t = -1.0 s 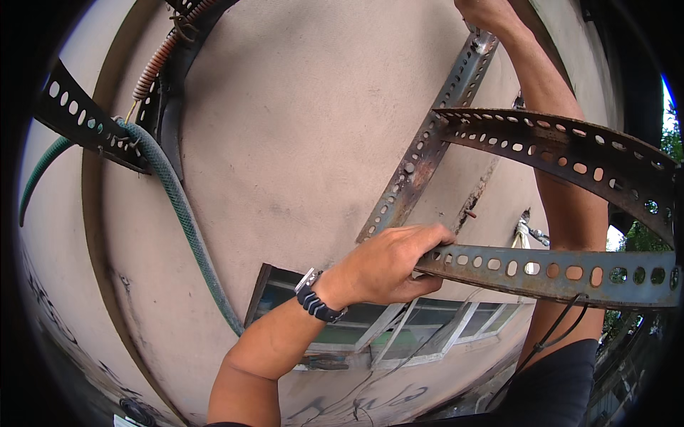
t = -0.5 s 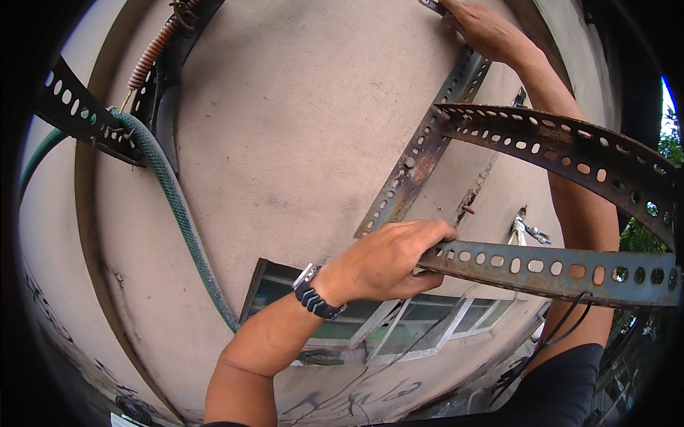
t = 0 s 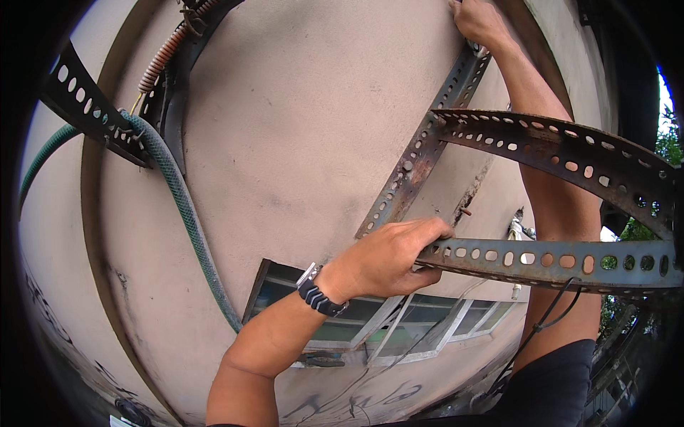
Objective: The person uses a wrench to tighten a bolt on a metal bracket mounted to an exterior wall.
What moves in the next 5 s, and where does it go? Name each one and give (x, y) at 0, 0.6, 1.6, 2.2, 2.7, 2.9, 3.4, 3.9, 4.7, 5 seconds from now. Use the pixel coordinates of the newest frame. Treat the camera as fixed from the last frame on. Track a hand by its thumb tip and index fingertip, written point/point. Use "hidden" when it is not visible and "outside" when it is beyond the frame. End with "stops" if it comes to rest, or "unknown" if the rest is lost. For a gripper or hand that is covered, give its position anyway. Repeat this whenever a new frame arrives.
silver adjustable wrench: (467, 26) (480, 22) (466, 30) (438, 21) (438, 24) (445, 21) (459, 16) (459, 9) (451, 8) (447, 7)
left hand: (428, 274)/(447, 238) (432, 275)/(445, 239) (437, 271)/(444, 238) (435, 273)/(445, 239) (436, 276)/(446, 239) (436, 276)/(447, 238) (429, 270)/(444, 237) (434, 142)/(450, 136) (447, 7)/(457, 1) outside
right hand: outside/(461, 6) outside outside/(470, 3) (441, 16)/(448, 13) (447, 29)/(449, 26) (451, 12)/(459, 14) (459, 6)/(465, 4) (455, 12)/(463, 11) (460, 28)/(460, 18) (470, 112)/(462, 94)

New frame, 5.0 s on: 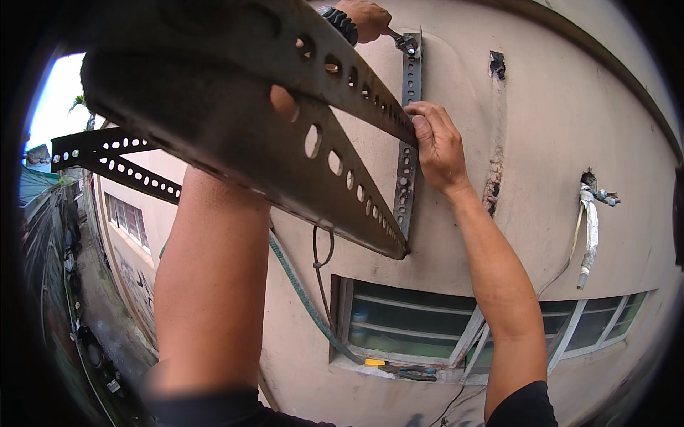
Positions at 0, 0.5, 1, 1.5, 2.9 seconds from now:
silver adjustable wrench: (392, 35) (398, 57) hidden hidden (384, 38)
left hand: (386, 29)/(386, 28) (381, 56)/(372, 60) (393, 59)/(381, 60) (392, 53)/(384, 50) (376, 34)/(370, 30)
right hand: (425, 113)/(421, 102) (421, 137)/(411, 118) stops

